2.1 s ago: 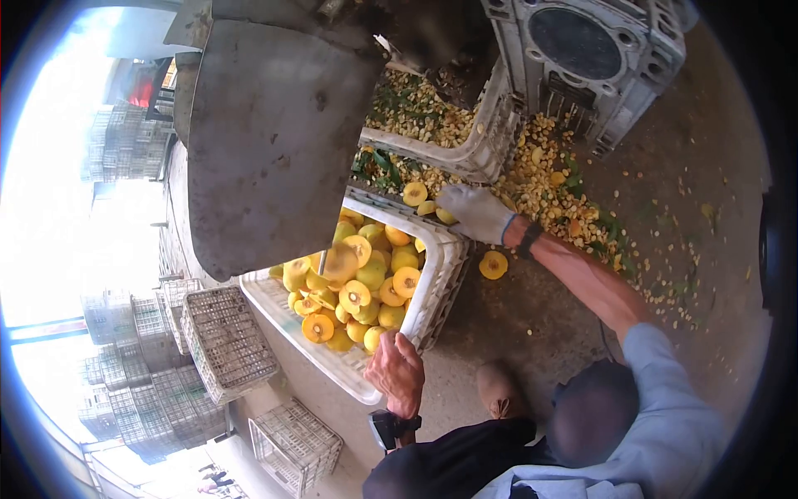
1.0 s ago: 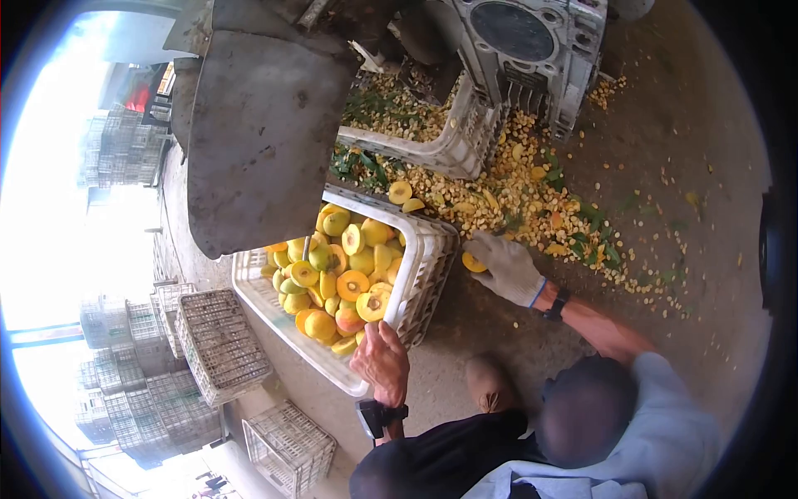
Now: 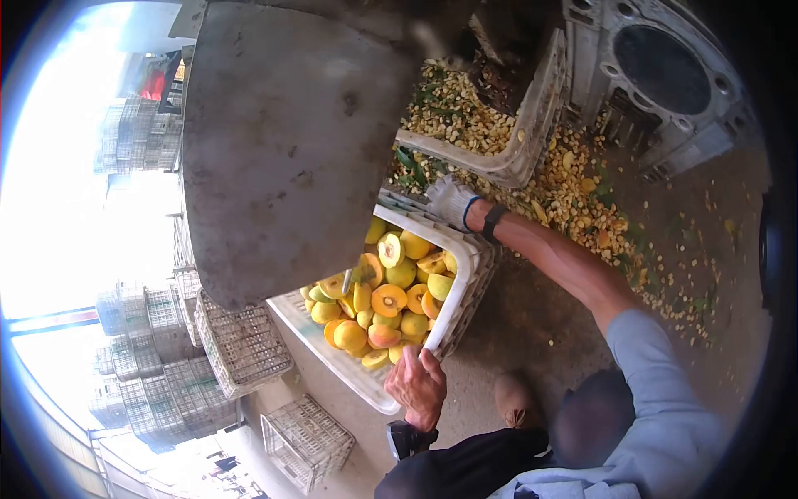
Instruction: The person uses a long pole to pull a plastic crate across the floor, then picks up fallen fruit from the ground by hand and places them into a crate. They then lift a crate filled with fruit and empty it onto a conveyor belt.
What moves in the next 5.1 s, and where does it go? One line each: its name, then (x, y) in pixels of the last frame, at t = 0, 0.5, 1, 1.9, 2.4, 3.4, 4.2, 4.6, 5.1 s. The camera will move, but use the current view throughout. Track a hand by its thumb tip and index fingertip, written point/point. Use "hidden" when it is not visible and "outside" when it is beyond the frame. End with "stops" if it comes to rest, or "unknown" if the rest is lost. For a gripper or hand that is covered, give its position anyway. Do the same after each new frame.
white crate full of peach halves: (384, 297) (384, 297) (384, 297) (384, 297) (388, 278) (391, 280) (390, 282) stops
yellow peach half: (515, 253) (509, 233) hidden hidden hidden hidden hidden hidden hidden
yellow-green peach half: (468, 202) (489, 206) (404, 305) hidden hidden hidden hidden hidden hidden
left hand: (424, 349)/(423, 357) (426, 349)/(421, 361) (429, 351)/(419, 357) (311, 400)/(308, 403) (238, 260)/(230, 247) (267, 217)/(264, 222) (269, 219)/(260, 228) (270, 221)/(260, 228) unknown
right hand: (441, 210)/(440, 209) (495, 245)/(492, 212) (424, 316)/(402, 286) (454, 374)/(479, 326) (440, 307)/(470, 311) (441, 306)/(466, 313) (433, 304)/(460, 308) (433, 303)/(460, 317) (438, 306)/(462, 315)

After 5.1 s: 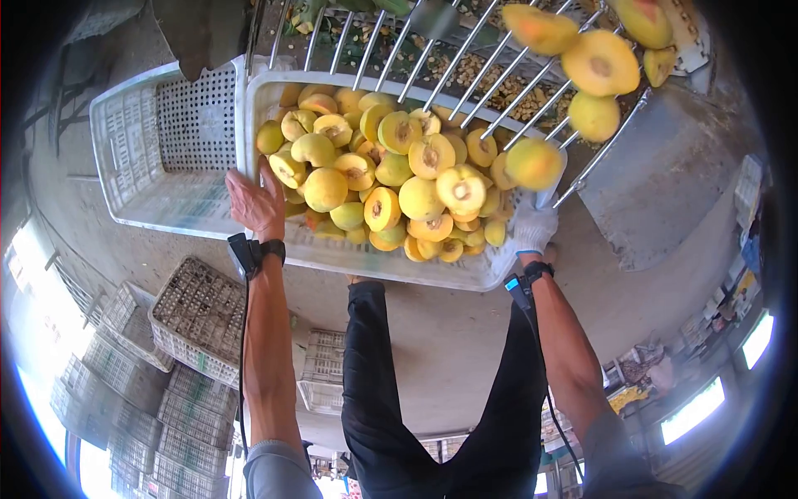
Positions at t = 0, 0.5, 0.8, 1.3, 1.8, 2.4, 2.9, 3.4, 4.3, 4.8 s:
white crate full of peach halves: (399, 178) (400, 179) (403, 179) (408, 179) (405, 191) (452, 193) (513, 199) (517, 206) (531, 228) (531, 228)
white perforated plastic crate: (172, 146) (172, 146) (172, 146) (175, 148) (178, 148) (219, 161) (307, 164) (307, 156) (305, 146) (305, 146)
right hand: (527, 187)/(536, 188) (527, 187)/(537, 184) (527, 187)/(538, 184) (523, 191)/(533, 188) (513, 204)/(523, 202) (562, 215)/(570, 213) (603, 228)/(611, 226) (634, 229)/(646, 222) (529, 241)/(541, 212) (542, 381)/(551, 368)

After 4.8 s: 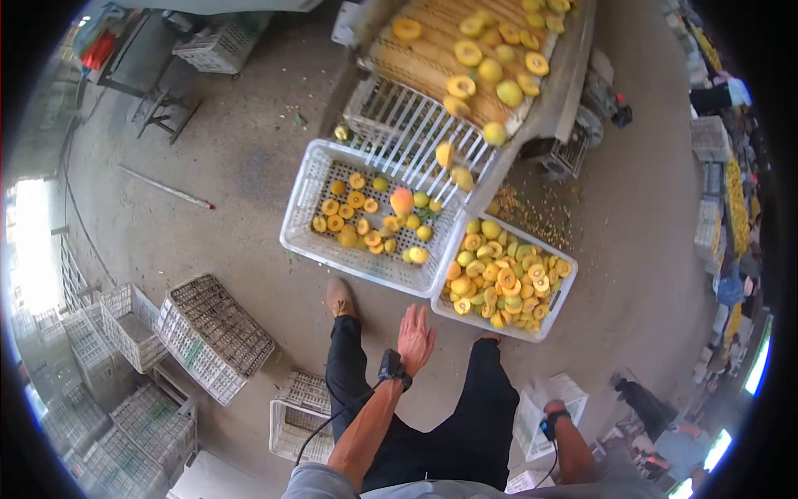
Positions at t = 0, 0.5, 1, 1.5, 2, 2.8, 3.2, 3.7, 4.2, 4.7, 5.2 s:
dirty white crate with green stripe: (214, 337) (214, 337) (214, 337) (214, 337) (214, 337) (214, 337) (215, 338) (224, 317) (218, 263) (233, 188) (258, 171)
left hand: (432, 329)/(424, 305) (215, 372)/(218, 371) (227, 424)/(237, 423) (185, 370)/(197, 369) (139, 336)/(152, 335) (149, 205)/(173, 205) (147, 203)/(166, 203) (137, 162)/(151, 151) (137, 120)/(157, 97) (133, 110)/(152, 84) (133, 107)/(151, 88)
right hand: (525, 387)/(531, 380) (491, 445)/(498, 440) (291, 204)/(310, 192) (145, 205)/(163, 194) (78, 212)/(85, 203) (135, 336)/(136, 341) (162, 332)/(161, 337) (165, 294)/(170, 295) (164, 225)/(167, 228) (170, 147)/(175, 149) (165, 183)/(170, 186)

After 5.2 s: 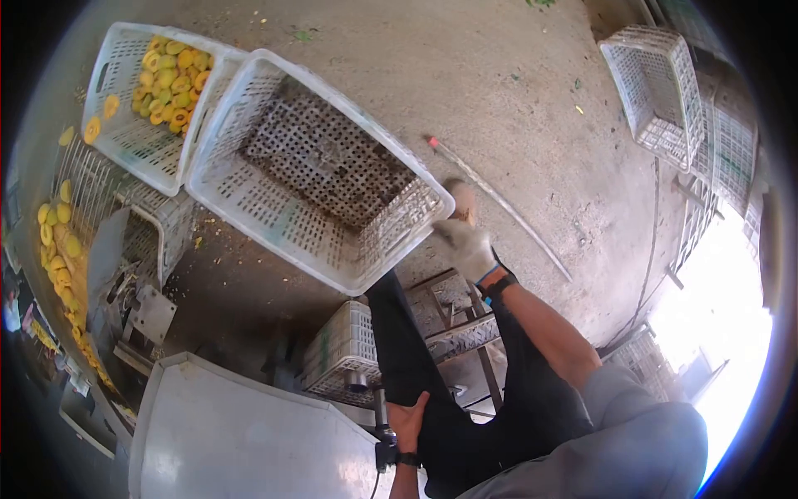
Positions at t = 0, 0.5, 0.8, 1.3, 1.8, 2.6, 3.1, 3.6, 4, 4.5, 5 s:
dirty white crate with green stripe: (318, 172) (278, 174) stops
long pole with red tip: (503, 203) (497, 193) (499, 199) (674, 332) hidden hidden hidden hidden hidden hidden hidden
left hand: (429, 393)/(394, 390) (387, 386)/(349, 383) (387, 391)/(346, 381) (537, 385)/(505, 354) (722, 327)/(699, 317) unknown
right hand: (438, 237)/(438, 225) (492, 197)/(499, 185) (492, 204)/(496, 198) (627, 332)/(616, 300) unknown

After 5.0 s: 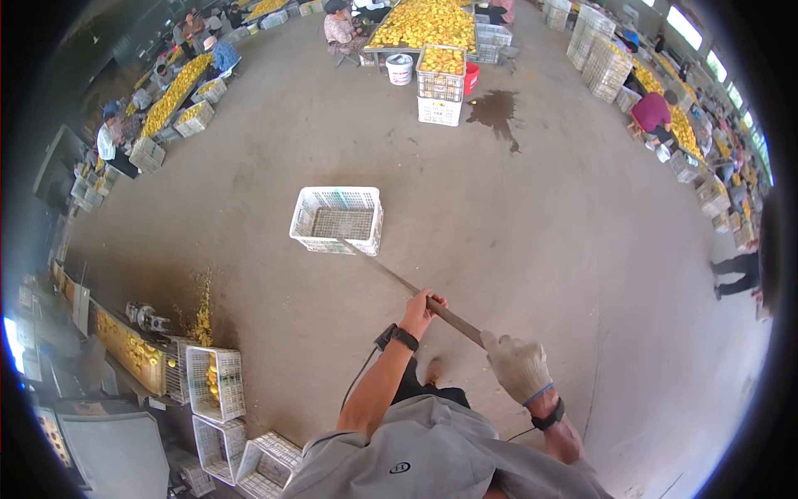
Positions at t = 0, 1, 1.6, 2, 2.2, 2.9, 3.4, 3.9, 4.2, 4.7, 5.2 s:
clean white crate with teal stripe: (337, 220) (297, 213) (276, 358) (243, 448) (288, 408) stops
long pole with red tip: (424, 297) (363, 206) (301, 340) (253, 406) (258, 419) outside outside outside outside outside outside
left hand: (429, 289)/(433, 295) (377, 204)/(381, 205) (328, 309)/(336, 307) (267, 384)/(273, 373) (257, 397)/(260, 390) (306, 484)/(304, 479) outside outside outside outside outside
right hand: (493, 356)/(494, 344) (393, 161)/(382, 158) (330, 307)/(327, 305) (271, 373)/(263, 369) (245, 366)/(238, 362) (222, 462)/(223, 463) outside outside outside unknown

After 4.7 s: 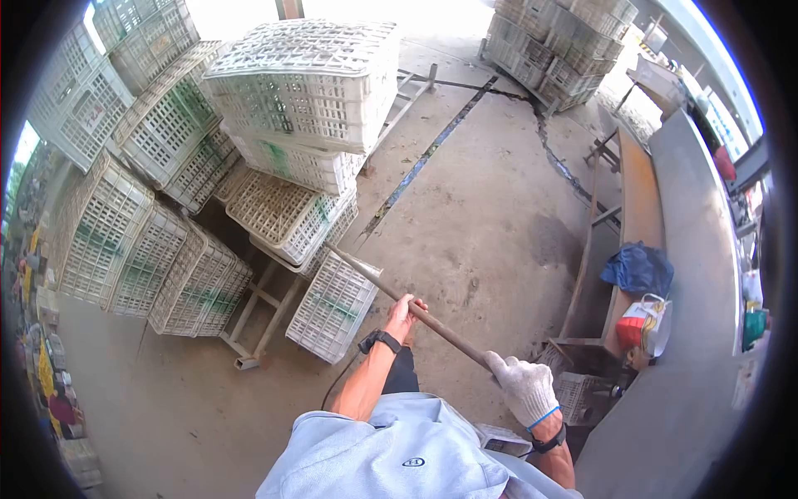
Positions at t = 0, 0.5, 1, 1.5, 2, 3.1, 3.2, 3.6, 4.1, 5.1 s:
white slatted crate with green stripe: (333, 304) (333, 304) (333, 304) (333, 304) (315, 329) (321, 444) stops
long pole with red tip: (414, 308) (395, 244) (413, 213) (415, 199) (401, 225) (475, 359) (488, 382) (521, 443) (526, 485) (512, 474)
left hand: (412, 293)/(417, 298) (397, 242)/(403, 244) (419, 201)/(426, 201) (423, 177)/(431, 179) (401, 212)/(406, 209) (460, 354)/(462, 347) (472, 377)/(474, 370) (505, 433)/(504, 425) (552, 427)/(547, 417) (524, 452)/(523, 446)
right hand: (497, 376)/(497, 361) (504, 216)/(482, 201) (527, 139)/(506, 129) (537, 121)/(514, 112) (493, 181)/(469, 175) (524, 240)/(503, 244) (528, 274)/(509, 278) (547, 415)/(537, 411) (535, 464)/(532, 458) (544, 442)/(540, 435)

